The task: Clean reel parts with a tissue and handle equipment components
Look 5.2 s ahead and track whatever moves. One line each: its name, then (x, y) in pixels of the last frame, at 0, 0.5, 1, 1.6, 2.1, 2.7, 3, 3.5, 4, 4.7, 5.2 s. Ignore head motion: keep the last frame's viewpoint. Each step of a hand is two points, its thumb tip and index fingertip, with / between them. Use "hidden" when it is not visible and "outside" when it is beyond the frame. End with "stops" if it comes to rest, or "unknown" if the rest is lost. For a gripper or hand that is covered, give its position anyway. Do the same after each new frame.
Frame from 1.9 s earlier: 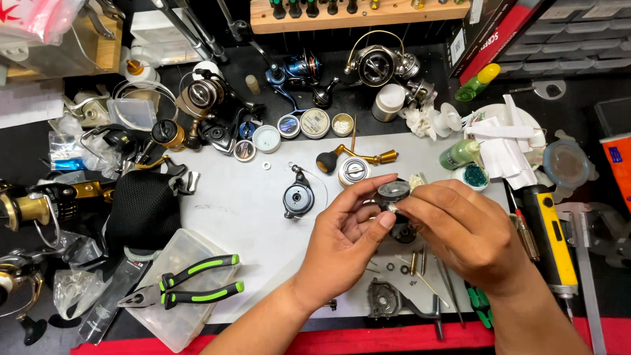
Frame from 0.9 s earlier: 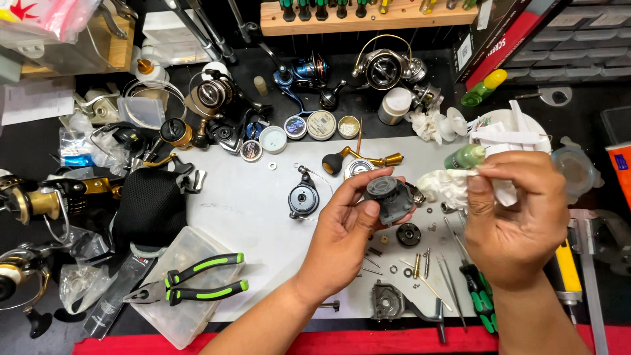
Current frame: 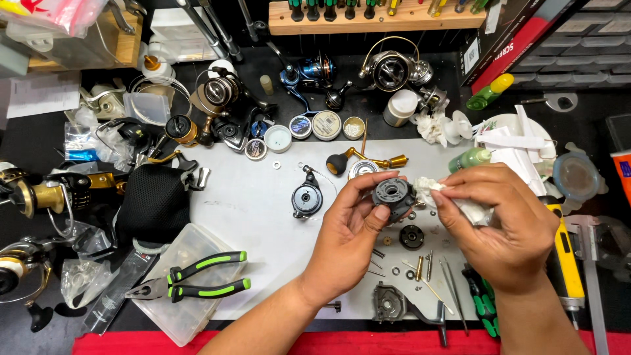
crumpled white tissue: (454, 200) (432, 221) (429, 212) (445, 194) (447, 202) (413, 234) (415, 230) (459, 211) (448, 209) (429, 225) (438, 234)
left hand: (387, 208)/(392, 179) (393, 211)/(392, 184) (390, 207)/(397, 181) (375, 197)/(387, 174) (378, 204)/(385, 170) (387, 205)/(382, 175) (380, 202)/(386, 176) (367, 197)/(381, 173) (367, 199)/(384, 179) (383, 200)/(393, 187) (391, 210)/(390, 184)
right hand: (431, 188)/(447, 190) (406, 214)/(405, 197) (405, 210)/(410, 201) (435, 191)/(440, 181) (436, 205)/(440, 197) (396, 247)/(399, 225) (398, 245)/(400, 229) (447, 224)/(441, 204) (422, 210)/(428, 201) (402, 225)/(402, 209) (406, 237)/(410, 231)

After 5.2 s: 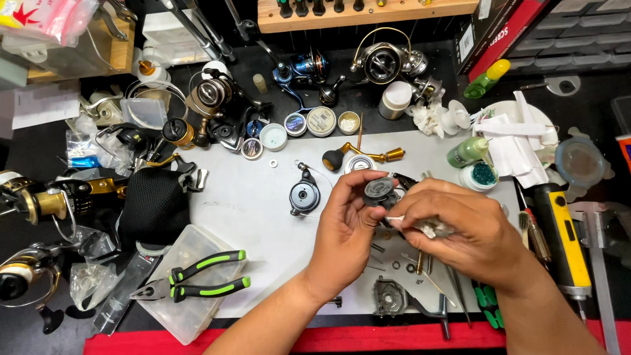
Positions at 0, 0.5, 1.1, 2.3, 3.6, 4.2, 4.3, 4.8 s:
gray reel body housing: (382, 194) (376, 191) (378, 195) (357, 184) (357, 185) (369, 192) (370, 192) (376, 199)
crumpled white tissue: (431, 228) (419, 227) (428, 224) (436, 206) (437, 216) (434, 213) (435, 216) (414, 232)
left hand: (382, 205)/(382, 178) (372, 202)/(379, 175) (374, 198)/(383, 176) (336, 184)/(360, 150) (335, 184)/(363, 152) (349, 193)/(378, 164) (349, 195)/(379, 164) (369, 214)/(384, 181)
right hand: (399, 231)/(402, 225) (389, 236)/(394, 221) (399, 230)/(402, 220) (409, 207)/(402, 193) (399, 217)/(398, 205) (401, 212)/(403, 201) (399, 214)/(398, 204) (393, 232)/(386, 222)

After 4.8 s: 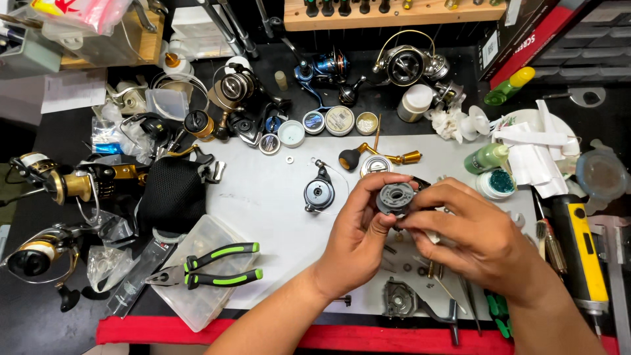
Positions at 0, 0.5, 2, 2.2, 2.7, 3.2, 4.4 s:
gray reel body housing: (396, 199) (410, 208) (391, 215) (396, 212) (398, 245) (400, 248) (385, 219)
crumpled white tissue: (432, 235) (491, 204) (431, 205) (453, 215) (448, 229) (447, 232) (407, 217)
left hand: (390, 214)/(405, 182) (401, 220)/(415, 185) (398, 196)/(415, 198) (397, 199)/(416, 201) (391, 200)/(397, 228) (386, 210)/(395, 229) (389, 191)/(382, 209)
right hand: (411, 233)/(404, 223) (465, 186)/(463, 183) (426, 220)/(410, 208) (426, 209)/(427, 202) (413, 233)/(409, 227) (412, 243)/(412, 233) (413, 240)/(412, 222)

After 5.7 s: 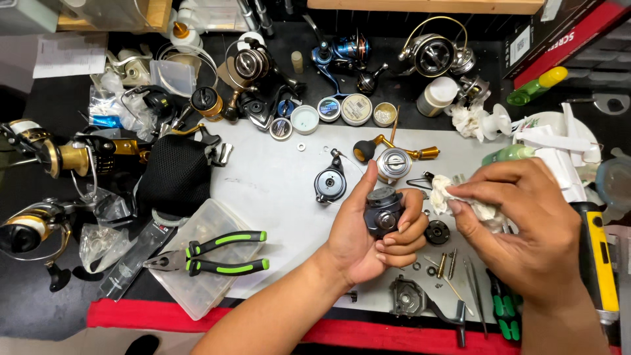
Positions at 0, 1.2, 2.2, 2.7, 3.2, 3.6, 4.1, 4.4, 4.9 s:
gray reel body housing: (383, 211) (437, 238) (359, 285) (356, 289) (366, 278) (366, 277) hidden hidden hidden
crumpled white tissue: (458, 200) (520, 267) (570, 251) stops
round black clutch bearing: (437, 232) (437, 232) (437, 232) (437, 232) (437, 232) (437, 232) (437, 232) (437, 232) (454, 240)
left hand: (379, 158)/(398, 225) (399, 196)/(433, 225) (367, 294)/(349, 261) (339, 297)/(332, 267) (340, 288)/(336, 265) (353, 285)/(342, 252) (428, 244)/(435, 219) (385, 203)/(398, 200) (436, 243)/(438, 218)
right hand: (453, 197)/(455, 186) (539, 282)/(545, 275) (452, 334)/(457, 318) (443, 332)/(444, 314) unknown

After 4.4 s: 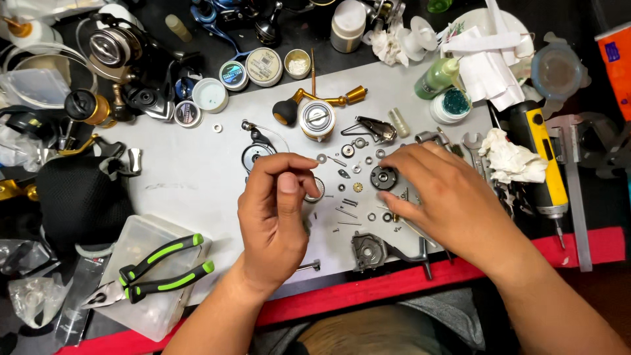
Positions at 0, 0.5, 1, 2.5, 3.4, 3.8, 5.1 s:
round black clutch bearing: (384, 177) (392, 188) (372, 186) (367, 186) (383, 200) (384, 201) (359, 177)
left hand: (290, 177)/(311, 167) (361, 201)/(363, 171) (356, 195)/(365, 171) (358, 197)/(361, 169) (375, 220)/(372, 185) (378, 226)/(368, 179) (339, 185)/(331, 185)
right hand: (381, 206)/(384, 167) (385, 207)/(390, 170) (373, 201)/(379, 175) (378, 192)/(378, 189) (390, 198)/(397, 197) (390, 196)/(386, 194) (392, 191)/(390, 177)

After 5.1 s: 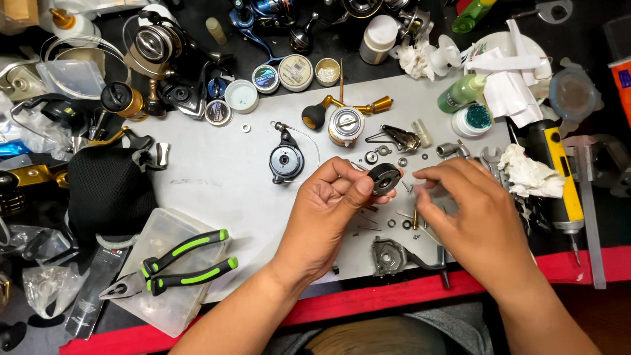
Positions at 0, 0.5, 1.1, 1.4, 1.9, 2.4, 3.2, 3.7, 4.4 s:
crumpled white tissue: (530, 174) (530, 174) (530, 174) (530, 174) (530, 174) (530, 174) (534, 170) (525, 220) (404, 224)
round black clutch bearing: (384, 178) (391, 181) (380, 172) (367, 164) (383, 179) (391, 187) (410, 212) (405, 206) (392, 193)
left hand: (371, 183)/(362, 183) (383, 199)/(363, 203) (376, 192)/(359, 196) (352, 169)/(357, 159) (365, 180)/(367, 186) (377, 188)/(373, 192) (401, 212)/(408, 186) (395, 211)/(407, 186) (387, 201)/(395, 177)
right hand: (418, 193)/(416, 179) (389, 210)/(394, 205) (404, 200)/(409, 207) (408, 192)/(413, 187) (392, 204)/(401, 178) (392, 205)/(408, 179) (531, 197)/(540, 172) (536, 213)/(549, 214) (402, 235)/(403, 215)

